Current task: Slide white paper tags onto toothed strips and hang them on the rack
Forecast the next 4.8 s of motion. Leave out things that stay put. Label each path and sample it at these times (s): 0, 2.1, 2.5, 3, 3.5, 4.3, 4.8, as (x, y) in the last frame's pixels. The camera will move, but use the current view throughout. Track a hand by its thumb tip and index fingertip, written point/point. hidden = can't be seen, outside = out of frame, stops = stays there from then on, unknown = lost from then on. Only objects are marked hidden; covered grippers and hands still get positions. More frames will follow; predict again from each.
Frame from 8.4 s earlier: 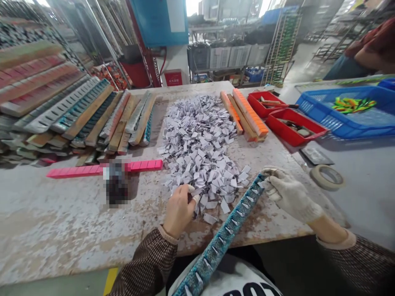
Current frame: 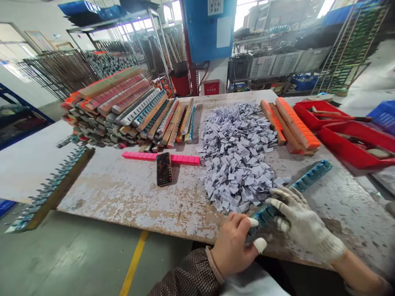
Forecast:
teal toothed strip: (287, 197) (273, 200) (277, 201) (273, 201) (277, 197) (279, 196) (275, 197)
white paper tag: hidden (250, 244) (240, 238) (238, 242) hidden hidden hidden
white paper tag: hidden hidden hidden hidden hidden (231, 199) (248, 229)
left hand: (257, 238)/(254, 222) (244, 246)/(231, 262) (232, 253)/(230, 244) (243, 253)/(234, 247) (238, 210)/(228, 199) (225, 195)/(229, 201) (246, 232)/(229, 244)
right hand: (277, 211)/(266, 201) (247, 229)/(245, 234) (245, 237)/(242, 241) (244, 237)/(236, 236) (265, 221)/(265, 223) (251, 207)/(250, 203) (251, 222)/(250, 227)

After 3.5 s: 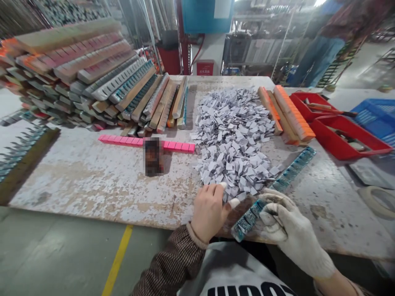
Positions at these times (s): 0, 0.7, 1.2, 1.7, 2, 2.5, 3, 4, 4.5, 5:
teal toothed strip: (278, 188) (282, 187) (280, 189) (278, 190) (278, 190) (274, 189) (274, 188) (286, 189) (286, 191) (283, 191)
white paper tag: hidden (231, 191) (252, 223) (270, 250) (262, 239) (249, 220) hidden hidden hidden hidden
white paper tag: hidden hidden hidden hidden hidden hidden hidden (244, 201) (263, 233) (274, 248)
left hand: (236, 201)/(226, 190) (225, 187)/(228, 193) (251, 227)/(231, 239) (269, 253)/(249, 263) (261, 259)/(246, 249) (242, 240)/(234, 230) (242, 238)/(234, 232) (230, 206)/(236, 208) (264, 236)/(240, 246) (280, 256)/(252, 264)
right hand: (266, 212)/(265, 214) (253, 199)/(251, 195) (256, 216)/(253, 221) unknown

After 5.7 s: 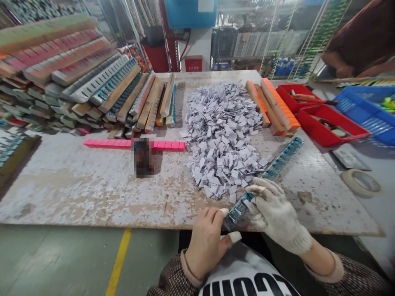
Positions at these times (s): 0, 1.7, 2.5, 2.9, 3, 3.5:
teal toothed strip: (265, 180) (274, 176) (274, 176) (274, 176) (272, 176) (263, 181)
white paper tag: hidden (258, 226) (280, 242) (271, 238) (268, 218) (262, 185)
left hand: (237, 230)/(227, 214) (247, 225)/(242, 227) (278, 247)/(254, 255) (268, 240)/(256, 250) (267, 237)/(253, 233) (237, 227)/(235, 214)
right hand: (251, 201)/(251, 204) (267, 224)/(262, 215) (288, 231)/(274, 236) (272, 213)/(256, 196) (281, 200)/(270, 184) (261, 180)/(258, 180)

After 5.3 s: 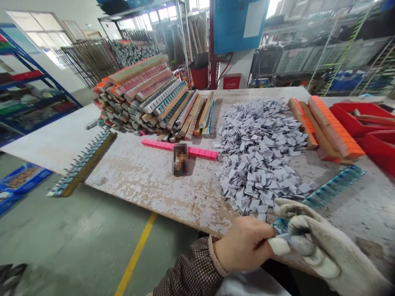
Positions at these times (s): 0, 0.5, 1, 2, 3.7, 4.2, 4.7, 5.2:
teal toothed strip: hidden (311, 202) (311, 202) (304, 204) (307, 200) (301, 206) (300, 203) (294, 208)
white paper tag: (286, 240) (317, 276) (292, 257) hidden hidden hidden hidden hidden
white paper tag: hidden hidden hidden hidden (291, 258) (297, 215) (292, 213) hidden
left hand: (284, 246)/(267, 252) outside/(288, 285) (294, 273)/(273, 264) (251, 221)/(244, 208) (292, 272)/(277, 264) (257, 250)/(256, 231) (256, 249)/(257, 233) (256, 262)/(247, 242)

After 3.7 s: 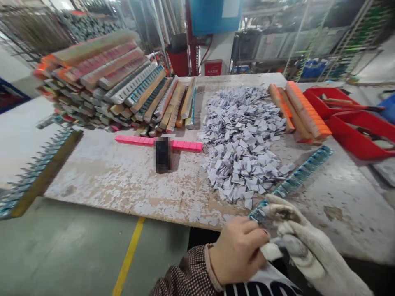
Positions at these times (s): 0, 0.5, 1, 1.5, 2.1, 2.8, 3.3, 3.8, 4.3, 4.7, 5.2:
teal toothed strip: (289, 184) (283, 190) (282, 188) (278, 193) (274, 202) (274, 202) (275, 202) (279, 200) (279, 200) (270, 203) (268, 203)
white paper tag: (278, 243) (280, 199) (275, 197) hidden hidden hidden hidden hidden hidden hidden hidden
white paper tag: hidden hidden hidden hidden hidden (251, 193) (267, 213) (283, 240) (270, 229) (279, 204) (265, 205)
left hand: (280, 257)/(265, 249) (246, 237)/(244, 220) (245, 236)/(245, 221) (246, 251)/(236, 232) (258, 189)/(258, 184) (251, 192)/(245, 188) (272, 218)/(256, 223) (294, 248)/(254, 244) (266, 228)/(254, 238) (242, 256)/(236, 220) (223, 249)/(235, 223)

